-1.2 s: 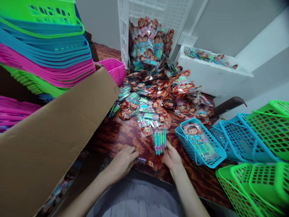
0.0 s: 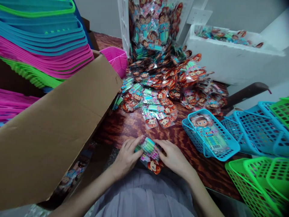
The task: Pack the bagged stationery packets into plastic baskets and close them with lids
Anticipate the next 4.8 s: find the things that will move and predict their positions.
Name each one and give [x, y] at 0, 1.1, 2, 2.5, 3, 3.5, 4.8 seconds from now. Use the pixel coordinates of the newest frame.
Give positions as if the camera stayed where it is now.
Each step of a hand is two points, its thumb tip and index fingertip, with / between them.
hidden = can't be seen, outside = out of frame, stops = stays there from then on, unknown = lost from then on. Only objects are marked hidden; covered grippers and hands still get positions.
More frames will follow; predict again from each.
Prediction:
bunch of bagged stationery packets: [150, 154] [150, 152] [155, 147] [156, 146] [155, 147] [154, 149] [157, 152]
left hand: [139, 152]/[143, 152] [140, 150]/[144, 148] [145, 150]/[148, 149] [146, 149]/[148, 149] [146, 148]/[149, 149] [146, 148]/[149, 148] [150, 155]/[152, 146]
right hand: [160, 150]/[153, 140] [163, 145]/[156, 144] [161, 142]/[157, 140] [165, 140]/[159, 139] [161, 141]/[157, 140] [160, 143]/[156, 142] [160, 108]/[158, 107]

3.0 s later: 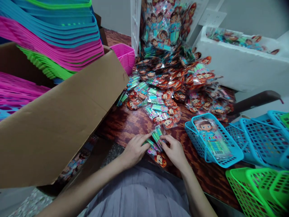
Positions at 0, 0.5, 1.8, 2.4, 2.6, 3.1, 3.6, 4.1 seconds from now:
bunch of bagged stationery packets: [156, 146] [155, 148] [157, 151] [157, 152] stops
left hand: [148, 146]/[150, 147] [147, 146]/[150, 147] [150, 153]/[153, 145] [147, 153]/[154, 145] [147, 155]/[154, 145] [145, 154]/[154, 144] [146, 153]/[154, 146] [147, 150]/[157, 139]
right hand: [162, 141]/[158, 139] [161, 143]/[157, 141] [164, 108]/[162, 107] [160, 112]/[163, 107] [163, 115]/[164, 110] [158, 92]/[157, 90] [159, 112]/[161, 112] [155, 144]/[154, 144]

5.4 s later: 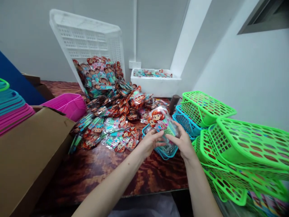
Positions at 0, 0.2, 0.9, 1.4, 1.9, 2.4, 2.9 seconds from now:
bunch of bagged stationery packets: [163, 126] [159, 129] [156, 124] [159, 134] [159, 132] [161, 136] [159, 138]
blue plastic basket: [163, 146] [163, 146] [163, 146] [163, 146] [163, 146] [163, 146] [160, 141]
left hand: [166, 132]/[165, 130] [164, 133]/[162, 131] [162, 131]/[159, 124] [165, 132]/[170, 125] [151, 125]/[153, 120] [152, 129]/[150, 120] [157, 138]/[159, 129]
right hand: [166, 135]/[170, 121] [162, 138]/[166, 125] [156, 142]/[161, 128] [158, 137]/[161, 123] [158, 127]/[161, 128] [161, 129]/[162, 125] [159, 130]/[156, 124]

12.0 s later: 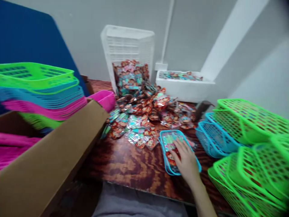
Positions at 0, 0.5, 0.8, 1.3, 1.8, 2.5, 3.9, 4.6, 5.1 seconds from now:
blue plastic basket: [178, 153] [183, 137] [183, 137] [178, 155] [180, 153] [174, 155] [174, 160] [173, 162] [176, 162]
blue perforated lid: hidden [165, 149] [183, 151] [178, 153] [180, 151] [174, 152] [174, 157] [173, 159] [176, 159]
right hand: [173, 150]/[174, 141] [195, 145]/[181, 139] [194, 142]/[193, 136] [193, 148]/[186, 140] [188, 140]/[180, 131] [186, 141]/[184, 139] [182, 134]/[181, 140] [185, 144]/[184, 138] [191, 164]/[190, 156]

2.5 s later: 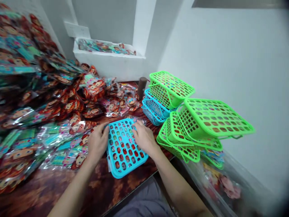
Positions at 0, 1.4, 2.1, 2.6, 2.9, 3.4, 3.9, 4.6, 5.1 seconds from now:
blue plastic basket: [126, 151] [127, 157] [126, 161] [128, 161] [129, 161] [126, 165] [126, 166] [124, 171] [121, 174]
blue perforated lid: [126, 146] [127, 153] [127, 156] [128, 155] [129, 155] [125, 162] [125, 164] [123, 166] [121, 165]
left hand: [108, 127]/[110, 123] [104, 144]/[98, 142] [109, 161]/[109, 170] [118, 160]/[106, 147] [119, 160]/[106, 147] [135, 131]/[136, 127] [133, 127]/[127, 131] [130, 127]/[128, 130] [108, 181]/[102, 201]
right hand: [134, 128]/[132, 126] [129, 123]/[129, 128] [133, 132]/[132, 124] [142, 151]/[141, 140] [143, 151]/[141, 143] [142, 153]/[138, 144] [140, 152]/[135, 147] [141, 160]/[136, 154] [129, 203]/[118, 195]

